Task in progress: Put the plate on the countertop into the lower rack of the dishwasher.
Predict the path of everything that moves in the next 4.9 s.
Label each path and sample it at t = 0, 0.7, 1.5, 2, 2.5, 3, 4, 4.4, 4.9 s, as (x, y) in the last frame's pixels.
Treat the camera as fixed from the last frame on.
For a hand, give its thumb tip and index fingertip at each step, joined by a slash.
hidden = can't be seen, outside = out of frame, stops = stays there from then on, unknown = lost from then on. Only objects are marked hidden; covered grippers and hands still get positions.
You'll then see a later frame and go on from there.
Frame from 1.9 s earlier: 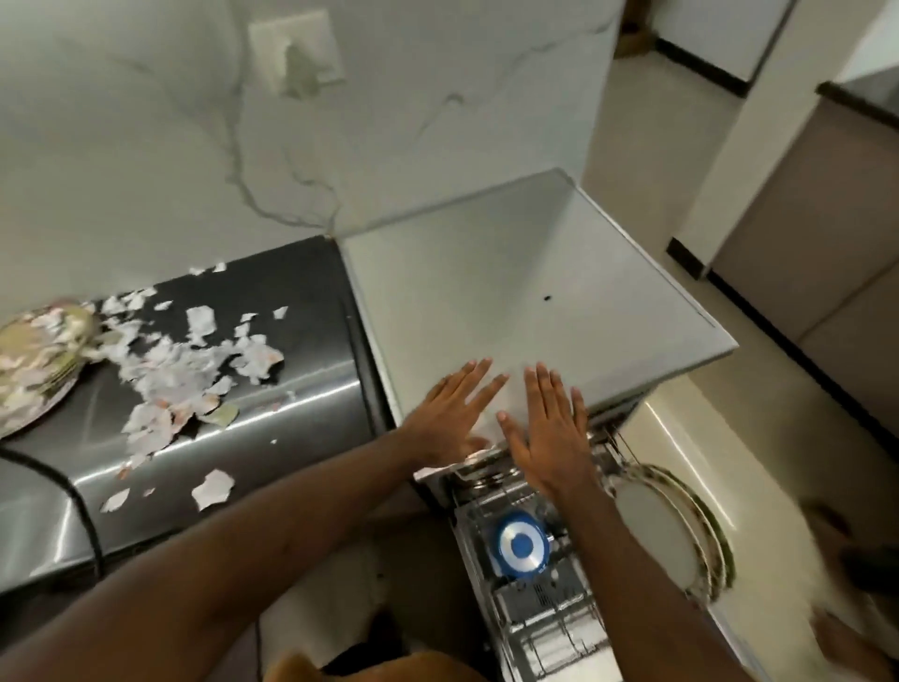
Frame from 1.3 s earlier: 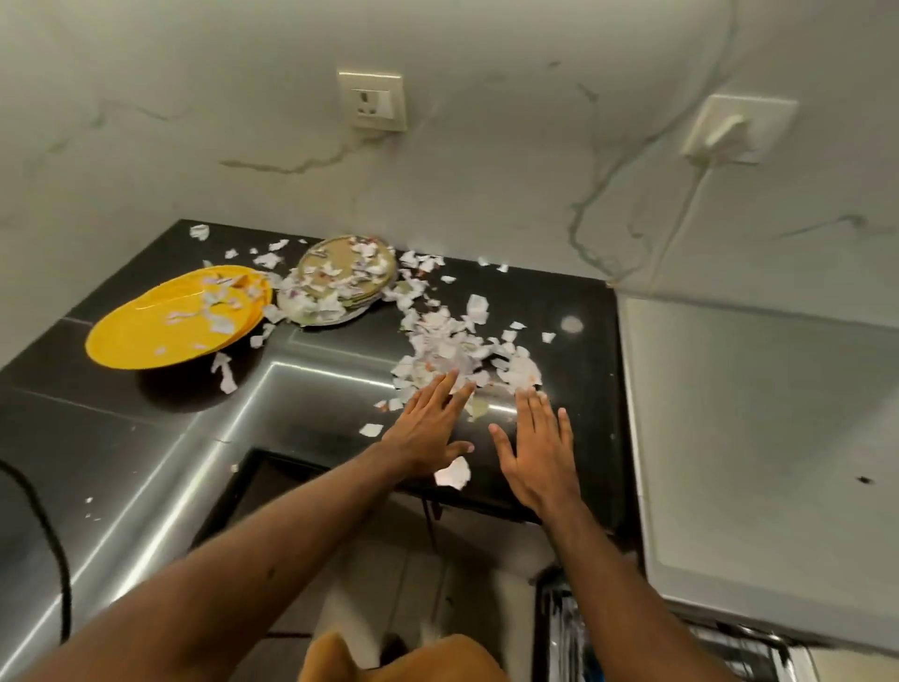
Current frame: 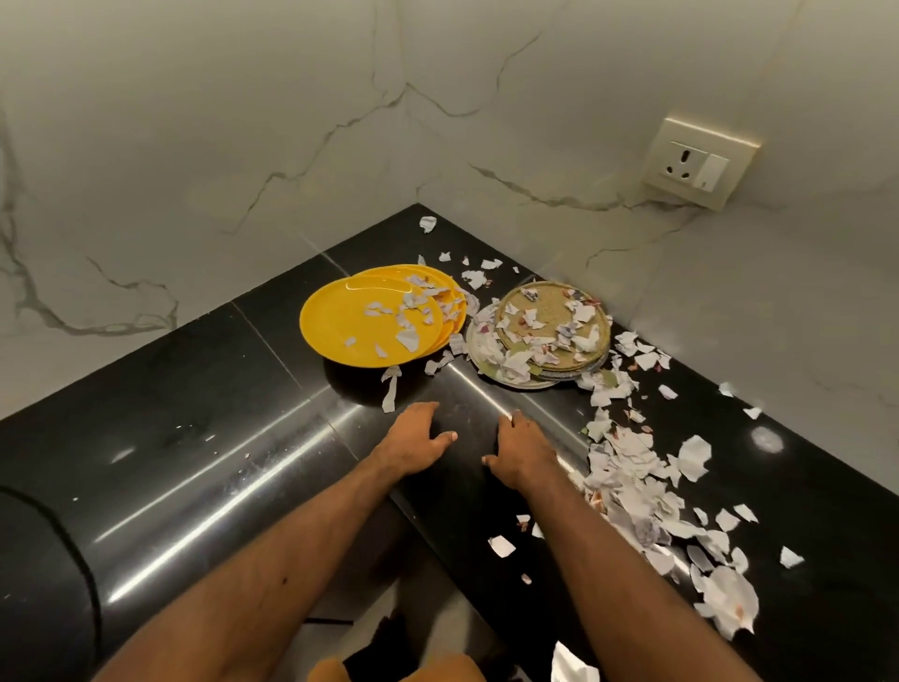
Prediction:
yellow plate: (374, 319) (370, 321) (408, 333) (493, 376) (499, 388) (496, 373) (495, 391) (567, 502) outside
left hand: (452, 428)/(429, 400) (363, 356)/(368, 361) (377, 387)/(383, 367) (416, 359)/(453, 379) (431, 364)/(459, 372) (433, 349)/(456, 357) (421, 351)/(451, 361) (511, 426)/(524, 443) outside
right hand: (487, 457)/(506, 418) (495, 448)/(503, 410) (485, 441)/(504, 414) (420, 392)/(431, 370) (502, 389)/(533, 355) (540, 396)/(583, 378) (593, 469)/(621, 460) (679, 588)/(686, 574) outside

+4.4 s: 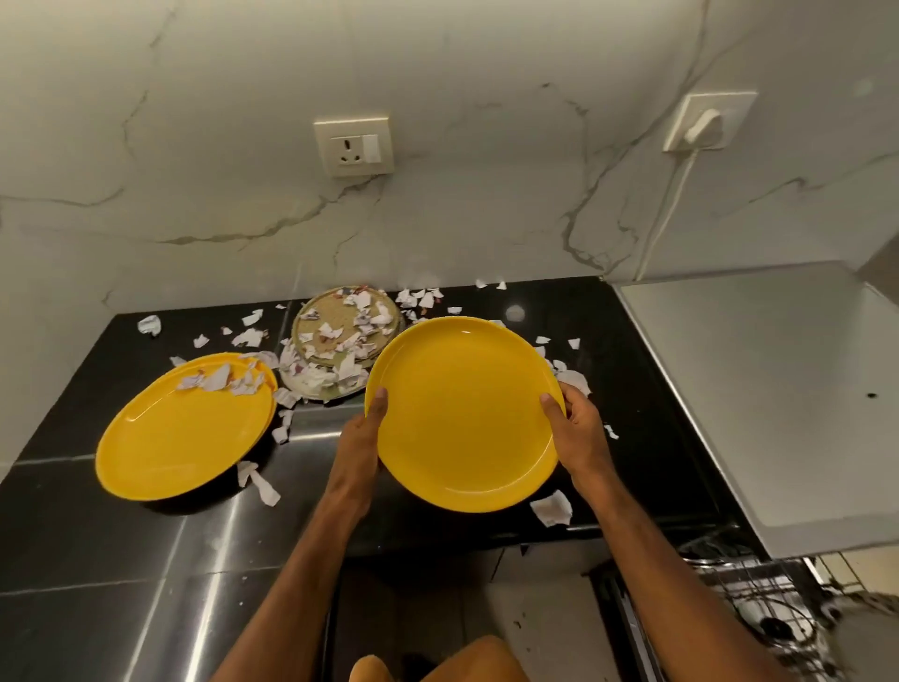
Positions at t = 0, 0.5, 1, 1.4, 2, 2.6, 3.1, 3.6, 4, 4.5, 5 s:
yellow plate: (465, 413) (690, 499) outside outside outside outside outside outside outside stops
left hand: (393, 396)/(410, 400) (612, 454)/(614, 438) outside/(885, 540) outside outside (861, 616)/(879, 628) (866, 615)/(885, 622) (864, 627)/(887, 634) (874, 641)/(896, 627) outside outside
right hand: (551, 395)/(548, 386) (778, 526)/(783, 512) outside outside outside outside outside outside outside outside outside

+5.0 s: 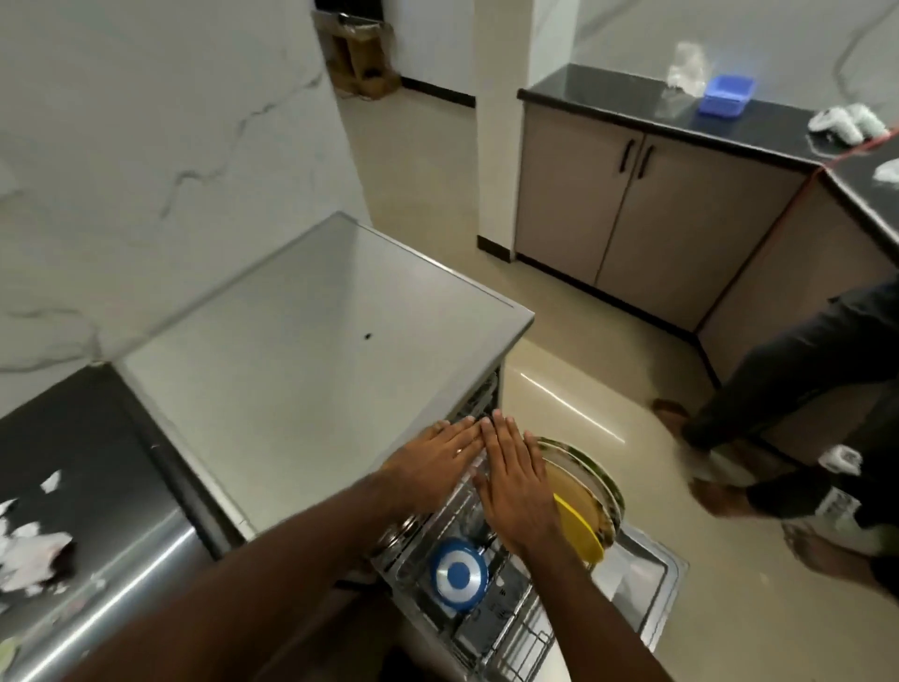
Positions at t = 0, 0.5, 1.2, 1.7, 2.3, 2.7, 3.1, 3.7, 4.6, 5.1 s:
left hand: (464, 475)/(479, 429) (256, 546)/(254, 470) outside outside outside outside outside outside outside outside
right hand: (472, 467)/(489, 422) (263, 511)/(270, 457) outside outside outside outside outside outside outside outside

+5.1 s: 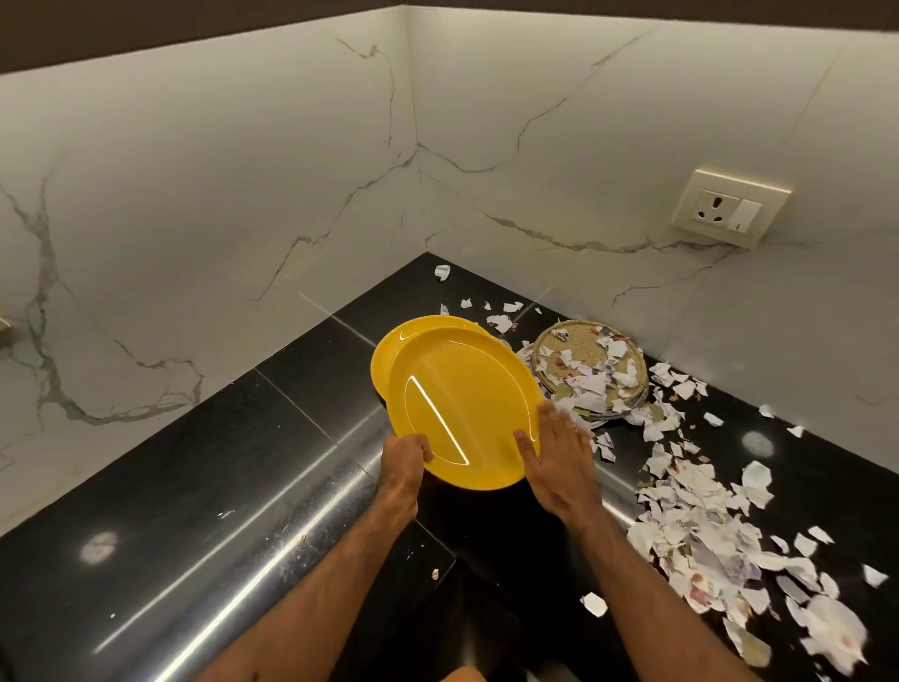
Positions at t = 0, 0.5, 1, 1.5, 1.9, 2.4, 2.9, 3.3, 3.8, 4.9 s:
yellow plate: (465, 408) (504, 449) (709, 591) outside outside hidden outside outside outside outside
left hand: (430, 460)/(427, 446) (458, 479)/(458, 477) (639, 558)/(624, 545) outside outside unknown
right hand: (521, 430)/(545, 403) (586, 488)/(613, 455) outside outside unknown

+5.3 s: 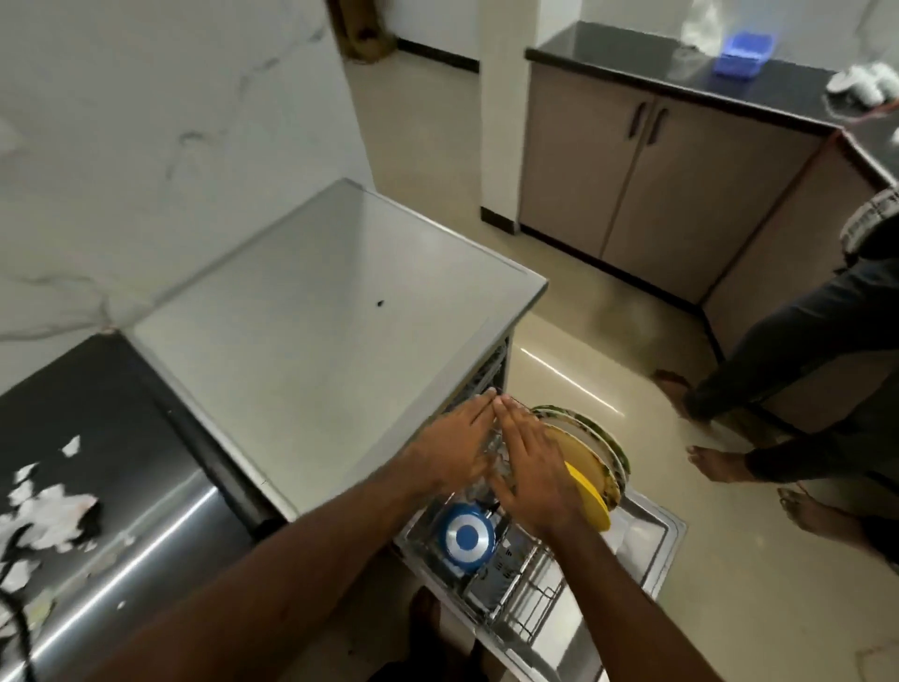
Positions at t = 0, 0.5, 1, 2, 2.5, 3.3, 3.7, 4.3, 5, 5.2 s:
left hand: (499, 449)/(496, 389) (210, 536)/(169, 483) outside outside outside outside outside outside outside outside
right hand: (479, 459)/(497, 401) (252, 501)/(251, 440) outside outside outside outside outside outside outside outside

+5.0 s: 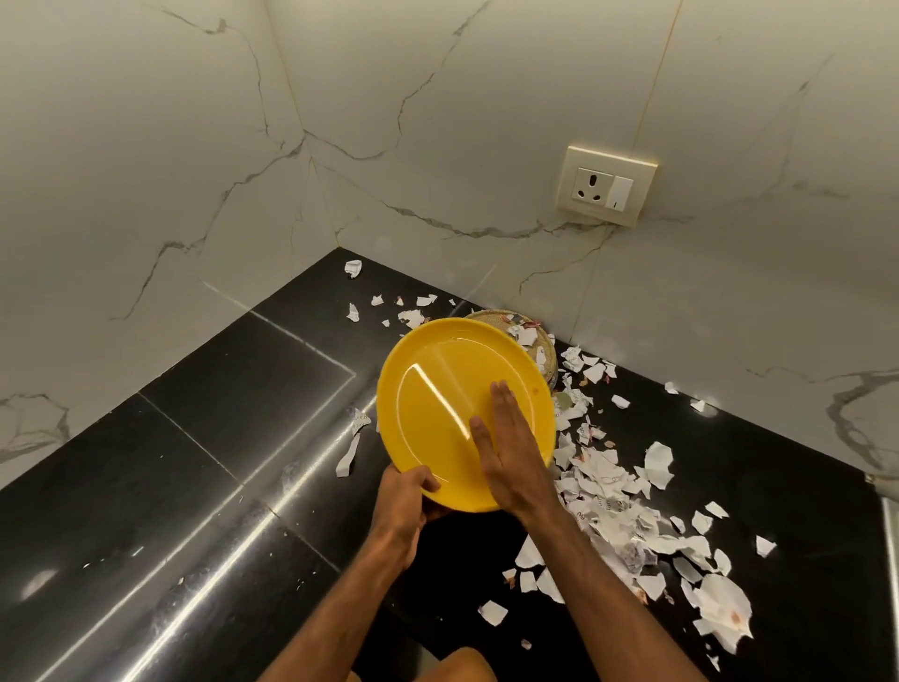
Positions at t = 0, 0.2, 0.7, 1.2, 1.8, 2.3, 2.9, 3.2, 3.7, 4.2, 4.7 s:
yellow plate: (465, 413) (469, 415) (445, 369) (470, 405) (477, 470) outside outside hidden outside outside outside
left hand: (437, 483)/(433, 451) (437, 481)/(436, 454) (426, 437)/(418, 418) (424, 457)/(416, 446) (388, 435)/(414, 445) (479, 614)/(491, 572) outside outside outside outside outside
right hand: (480, 418)/(504, 383) (506, 418)/(536, 392) (518, 454)/(546, 430) (540, 445)/(572, 421) (593, 509)/(603, 485) outside unknown

